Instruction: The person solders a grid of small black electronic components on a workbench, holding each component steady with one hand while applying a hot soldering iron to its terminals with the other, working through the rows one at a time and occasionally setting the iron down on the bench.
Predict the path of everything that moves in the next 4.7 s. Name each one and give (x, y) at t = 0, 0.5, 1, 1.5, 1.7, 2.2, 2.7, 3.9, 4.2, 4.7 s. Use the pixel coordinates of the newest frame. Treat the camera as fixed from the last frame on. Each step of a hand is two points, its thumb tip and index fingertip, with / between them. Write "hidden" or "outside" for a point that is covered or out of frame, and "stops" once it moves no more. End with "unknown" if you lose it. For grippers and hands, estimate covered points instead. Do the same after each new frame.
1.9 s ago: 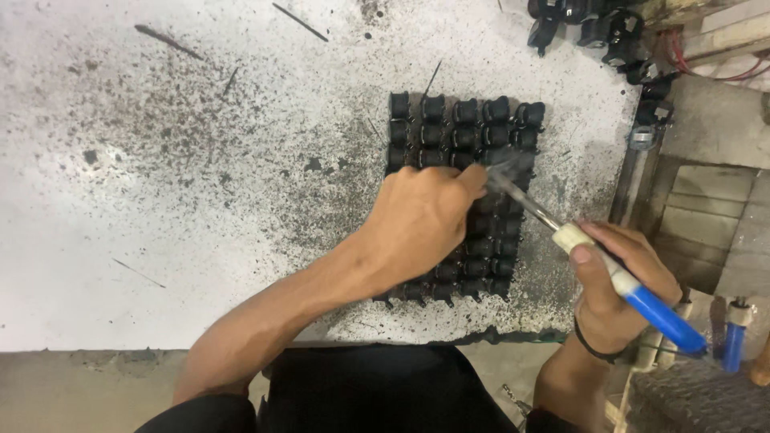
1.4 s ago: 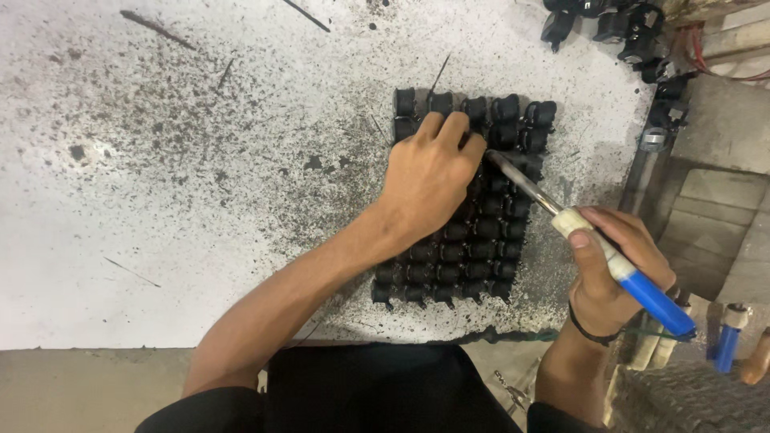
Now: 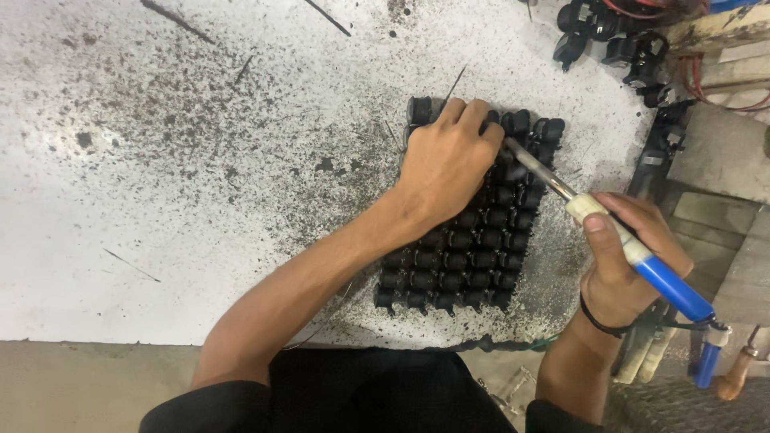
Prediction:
blue-handled soldering iron: (602, 223) (597, 222) (575, 229) (564, 218) (560, 219) (558, 218) (556, 249) (548, 250) (548, 255) (551, 277)
left hand: (473, 151)/(485, 134) (480, 149)/(492, 133) (424, 130)/(443, 104) (446, 136)/(452, 123) (444, 140)/(451, 127) (450, 143)/(459, 129) (418, 172)/(434, 149) (443, 174)/(450, 160) (444, 173)/(452, 157) (412, 197)/(428, 174)
right hand: (592, 215)/(609, 197) (578, 210)/(601, 190) (583, 234)/(583, 206) (564, 219)/(573, 197) (557, 219)/(566, 194) (548, 207)/(563, 188) (560, 249)/(570, 222) (542, 242)/(559, 220) (539, 245)/(558, 225) (556, 277)/(563, 254)

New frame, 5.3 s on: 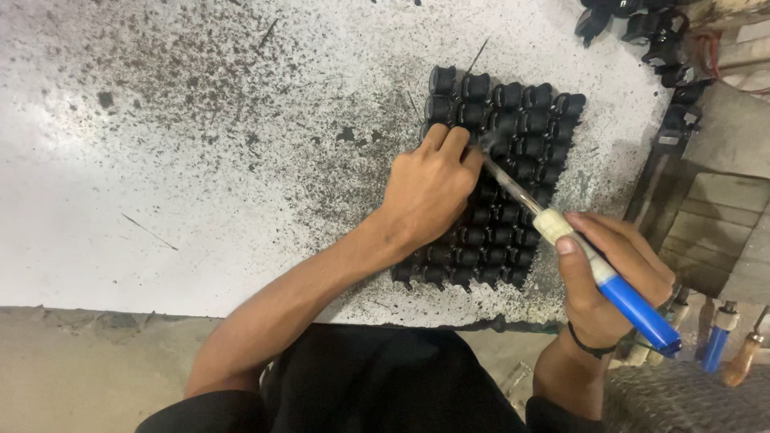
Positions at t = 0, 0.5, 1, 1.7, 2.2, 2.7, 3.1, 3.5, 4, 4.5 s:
blue-handled soldering iron: (567, 241) (586, 243) (563, 267) (558, 267) (558, 296) (548, 294) (548, 294) (546, 297) (547, 322) (542, 320)
thin solder wire: hidden hidden (469, 180) (467, 195) (465, 206) hidden hidden hidden (458, 228) (454, 233)
left hand: (458, 171)/(467, 157) (455, 159)/(466, 144) (443, 192)/(455, 176) (453, 199)/(464, 182) (437, 217)/(452, 198) (448, 219)/(456, 204) (446, 219)/(454, 204) (449, 228)/(462, 204) (435, 243)/(446, 224) (443, 247)/(451, 231)
right hand: (564, 232)/(580, 216) (586, 243)/(597, 218) (567, 268)/(574, 250) (554, 263)/(569, 246) (562, 302)/(569, 280) (544, 292)/(562, 274) (546, 290)/(562, 272) (545, 298)/(562, 275) (548, 325)/(558, 302) (539, 315)/(552, 298)

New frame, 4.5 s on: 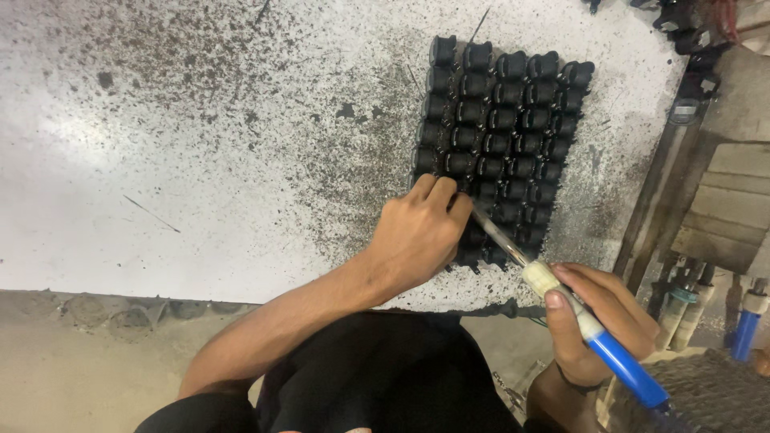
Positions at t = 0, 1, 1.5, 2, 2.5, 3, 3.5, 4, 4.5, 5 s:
blue-handled soldering iron: (555, 292) (560, 295) (550, 311) (540, 315) (550, 328) (543, 338) (540, 336) (540, 332) (549, 348) (540, 354)
thin solder wire: (460, 206) (452, 216) (451, 227) (449, 238) (448, 248) hidden hidden hidden (441, 273) hidden
left hand: (449, 223)/(456, 206) (425, 230)/(434, 213) (438, 252)/(447, 230) (442, 248)/(458, 226) (415, 267)/(437, 241) (432, 275)/(446, 253) (433, 270)/(446, 250) (443, 270)/(453, 250) (417, 288)/(432, 269) (425, 289)/(438, 271)
right hand: (552, 287)/(565, 270) (567, 310)/(578, 288) (548, 319)/(562, 293) (530, 320)/(546, 294) (553, 340)/(565, 314) (535, 343)/(552, 321) (531, 339)/(546, 319) (535, 340)/(549, 320) (553, 365)/(561, 339) (537, 365)/(546, 343)

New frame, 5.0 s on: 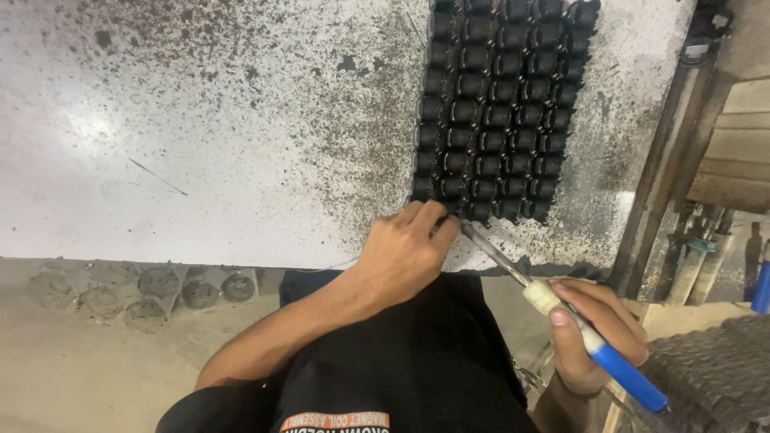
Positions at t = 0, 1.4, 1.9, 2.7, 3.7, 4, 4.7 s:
blue-handled soldering iron: (555, 308) (691, 345) (755, 265) (721, 259) stops
cream-handled soldering iron with teal collar: (692, 259) (692, 259) (692, 259) (680, 326) (547, 295) (511, 315) (505, 308)
thin solder wire: hidden (501, 246) (535, 314) (544, 315) (442, 241) (411, 219) (415, 210)
left hand: (435, 242)/(448, 221) (461, 262)/(494, 249) (510, 312)/(542, 310) (527, 315)/(546, 309) (400, 239)/(428, 229) (386, 241)/(399, 213) (399, 241)/(404, 226)
right hand: (554, 307)/(562, 286) (734, 368)/(733, 348) outside (685, 331)/(709, 338) (546, 303)/(543, 267) (499, 311)/(512, 285) (489, 293)/(501, 267)

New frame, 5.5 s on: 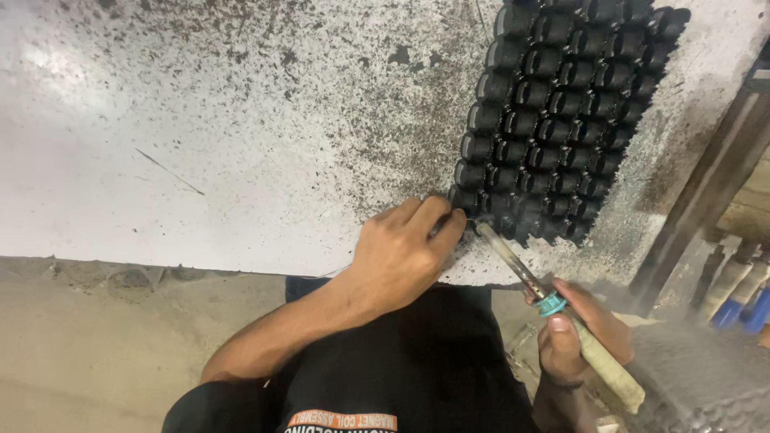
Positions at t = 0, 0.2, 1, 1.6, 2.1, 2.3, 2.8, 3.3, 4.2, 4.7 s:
cream-handled soldering iron with teal collar: (562, 315) (556, 314) (580, 299) (558, 290) (590, 268) (582, 262) (568, 262) (603, 249) (574, 234) (611, 215)
thin solder wire: (470, 221) (472, 219) (482, 216) (489, 192) (495, 172) (488, 165) (484, 160) (537, 152) (564, 96) (578, 67)
left hand: (447, 244)/(458, 213) (447, 240)/(454, 220) (433, 241)/(460, 204) (455, 221)/(461, 198) (458, 187)/(478, 143) (458, 188)/(473, 159) (464, 194)/(470, 173) (471, 176)/(484, 163) (472, 160)/(480, 144) (522, 97)/(533, 83)
right hand: (562, 317)/(568, 283) (550, 309)/(560, 281) (585, 306)/(590, 273) (552, 284)/(564, 255) (592, 274)/(597, 238) (588, 263)/(587, 232) (561, 254)/(574, 227) (615, 252)/(610, 218) (565, 226)/(585, 192) (618, 217)/(618, 181)

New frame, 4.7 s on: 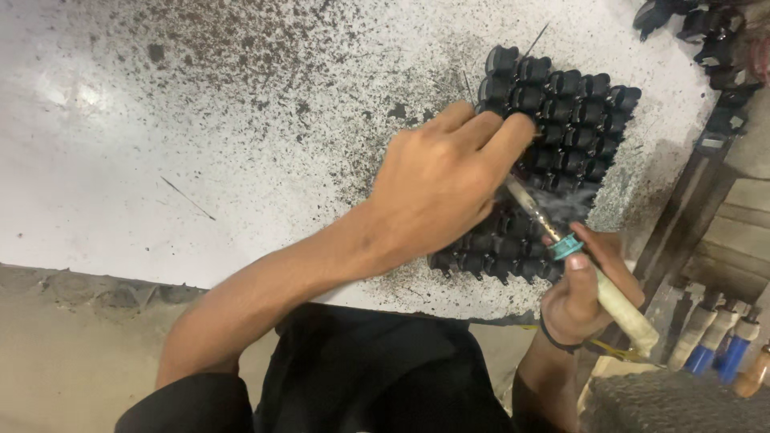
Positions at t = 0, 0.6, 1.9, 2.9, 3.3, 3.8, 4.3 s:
cream-handled soldering iron with teal collar: (576, 257) (558, 243) (578, 214) (602, 205) (595, 189) (592, 184) (590, 186)
thin solder wire: (539, 136) hidden hidden (637, 22) (508, 105) hidden hidden
left hand: (496, 156)/(504, 146) (458, 175)/(463, 161) (469, 150)/(479, 136) (514, 87)/(550, 66) (469, 119)/(481, 109) (475, 121)/(485, 109) (480, 122)/(490, 110)
right hand: (581, 260)/(583, 228) (549, 241)/(569, 214) (570, 211)/(582, 186) (607, 203)/(611, 173) (595, 186)/(602, 157) (586, 180)/(595, 159) (584, 180)/(597, 155)

